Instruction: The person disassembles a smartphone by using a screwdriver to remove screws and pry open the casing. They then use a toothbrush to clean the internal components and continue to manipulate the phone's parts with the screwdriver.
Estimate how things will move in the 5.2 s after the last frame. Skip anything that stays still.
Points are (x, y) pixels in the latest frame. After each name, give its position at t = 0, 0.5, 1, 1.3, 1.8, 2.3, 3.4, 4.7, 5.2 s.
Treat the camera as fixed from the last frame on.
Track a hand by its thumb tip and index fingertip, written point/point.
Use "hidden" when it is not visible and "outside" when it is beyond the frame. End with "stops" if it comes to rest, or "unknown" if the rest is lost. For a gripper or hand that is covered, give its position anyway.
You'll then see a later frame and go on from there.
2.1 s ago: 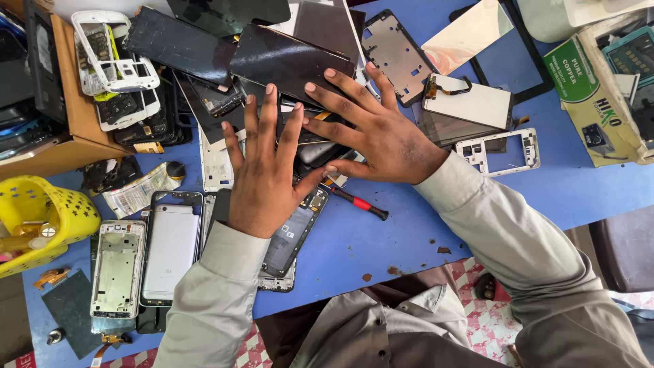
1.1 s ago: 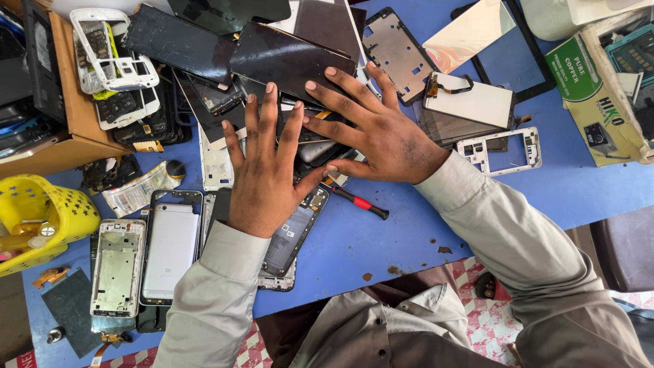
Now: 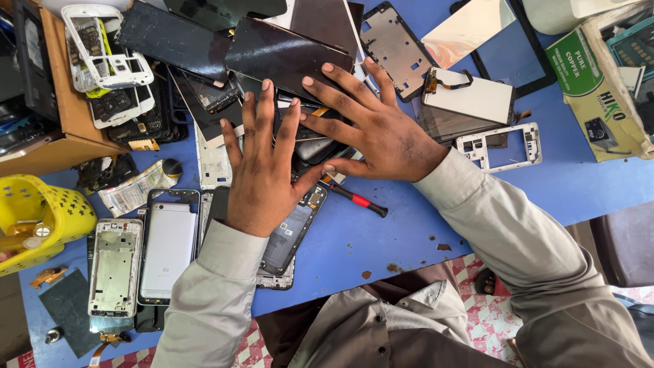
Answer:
dark grey phone back cover: (289, 226) (289, 226) (289, 226) (280, 224) (280, 231) (264, 219) (247, 187) (274, 192) (292, 154)
red and black screwdriver: (353, 196) (353, 196) (353, 196) (353, 196) (354, 193) (347, 170) hidden hidden hidden
left hand: (332, 170)/(294, 101) (305, 155)/(256, 98) (286, 153)/(260, 173) (295, 174)/(269, 180) (284, 177)/(264, 186) (233, 161)/(232, 177) (179, 138)/(192, 158) (221, 142)/(220, 171) (235, 142)/(233, 155)
right hand: (321, 170)/(302, 116) (323, 169)/(299, 116) (338, 154)/(322, 127) (332, 188)/(358, 169) (333, 199)/(342, 173) (354, 167)/(327, 160) (330, 168)/(328, 157) (330, 167)/(341, 159) (333, 165)/(343, 154)

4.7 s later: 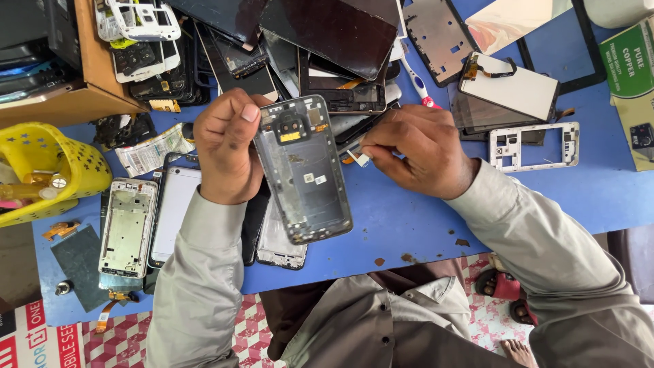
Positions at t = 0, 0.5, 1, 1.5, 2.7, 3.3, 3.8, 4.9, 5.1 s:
dark grey phone back cover: (304, 170) (328, 130) (344, 162) (319, 125) (328, 124) stops
red and black screwdriver: hidden hidden (401, 131) (445, 122) (363, 136) (362, 149) (365, 147) (362, 153) (366, 148)
left hand: (251, 109)/(245, 140) (266, 111)/(261, 124) (296, 146)/(350, 120) (243, 126)/(307, 91) (282, 127)/(310, 101) (284, 131)/(302, 105) (287, 131)/(304, 104) stops
right hand: (362, 148)/(377, 141) (366, 146)/(378, 135) (368, 140)/(389, 125) (458, 81)/(451, 48) (364, 145)/(346, 135) (366, 158)/(343, 141) (365, 154)/(346, 138) (363, 158)/(348, 146) (355, 148)/(348, 139)

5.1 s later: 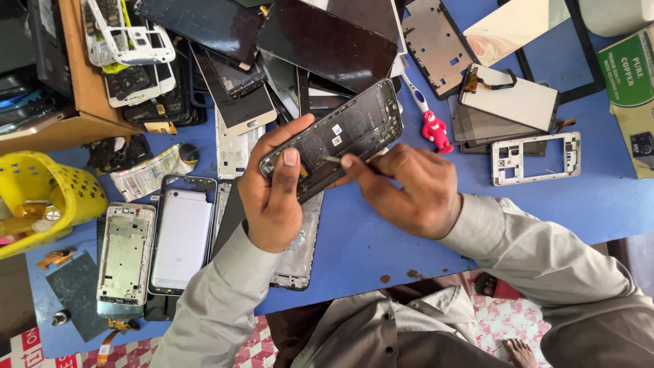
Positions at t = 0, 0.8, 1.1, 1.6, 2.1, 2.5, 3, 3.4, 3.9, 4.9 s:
dark grey phone back cover: (333, 140) (336, 142) (331, 135) (329, 127) (336, 121) stops
left hand: (291, 151)/(303, 123) (299, 154)/(310, 125) (288, 151)/(301, 122) (287, 151)/(300, 113) (299, 156)/(305, 122) (302, 156)/(309, 111) stops
right hand: (357, 165)/(350, 158) (349, 174)/(338, 164) (350, 176)/(343, 164) (358, 172)/(342, 161) (352, 169)/(347, 157) (362, 165)/(348, 149) (354, 169)/(344, 158) (367, 162)/(351, 147) (367, 160)/(351, 145) (372, 159)/(353, 143)

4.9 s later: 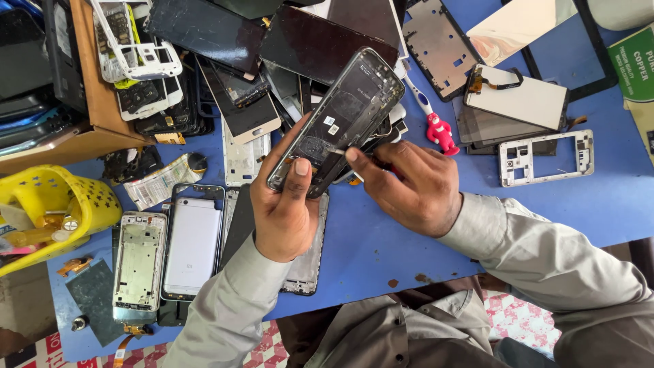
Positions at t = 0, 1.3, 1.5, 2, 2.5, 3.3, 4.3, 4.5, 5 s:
red and black screwdriver: (373, 162) (361, 171) (367, 164) (371, 164) (375, 161) (370, 169) stops
right hand: (372, 165)/(351, 150) (358, 176)/(340, 158) (364, 170)/(343, 151) (368, 171)/(347, 153) (366, 164)/(352, 150) (359, 173)/(349, 161) (362, 173)/(340, 155) (358, 176)/(338, 158) (362, 171)/(341, 156)

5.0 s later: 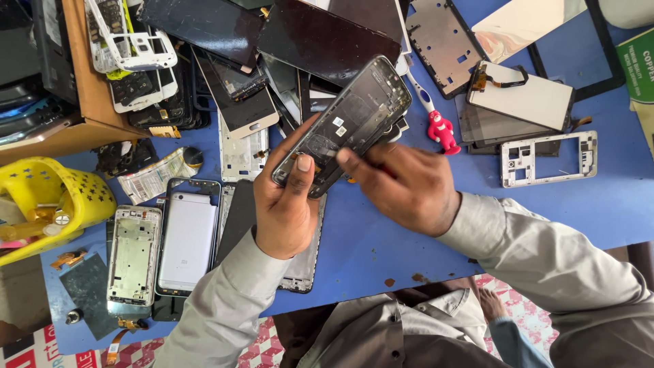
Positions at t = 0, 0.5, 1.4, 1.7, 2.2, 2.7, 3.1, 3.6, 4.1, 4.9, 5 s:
dark grey phone back cover: (341, 127) (339, 125) (331, 120) (330, 119) (328, 118) (329, 120) (331, 118) (328, 120) (329, 117) stops
left hand: (304, 159)/(318, 122) (301, 160)/(314, 123) (291, 157)/(306, 116) (291, 156)/(306, 116) (290, 155)/(303, 115) (290, 156)/(305, 115) (290, 157)/(307, 117) (289, 160)/(305, 117) (291, 158)/(305, 116) stops

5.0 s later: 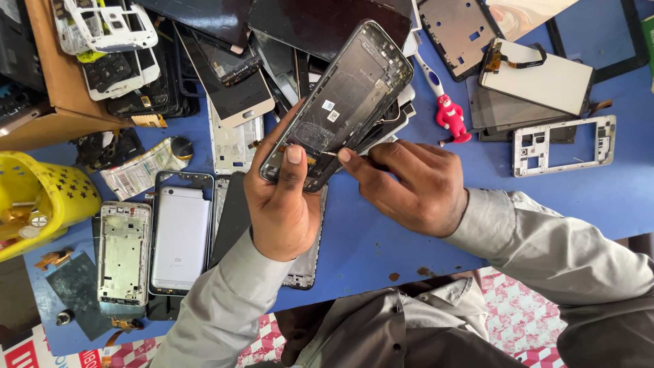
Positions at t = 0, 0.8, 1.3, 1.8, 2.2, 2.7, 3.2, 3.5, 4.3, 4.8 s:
dark grey phone back cover: (337, 105) (335, 106) (336, 108) (337, 121) (334, 112) (331, 108) (327, 108) stops
left hand: (293, 150)/(305, 106) (294, 151)/(306, 112) (291, 153)/(306, 110) (291, 152)/(302, 133) (289, 147)/(298, 133) (290, 148)/(304, 110) (284, 150)/(300, 112) (284, 149)/(303, 110) (283, 150)/(300, 107) (279, 151)/(301, 103)

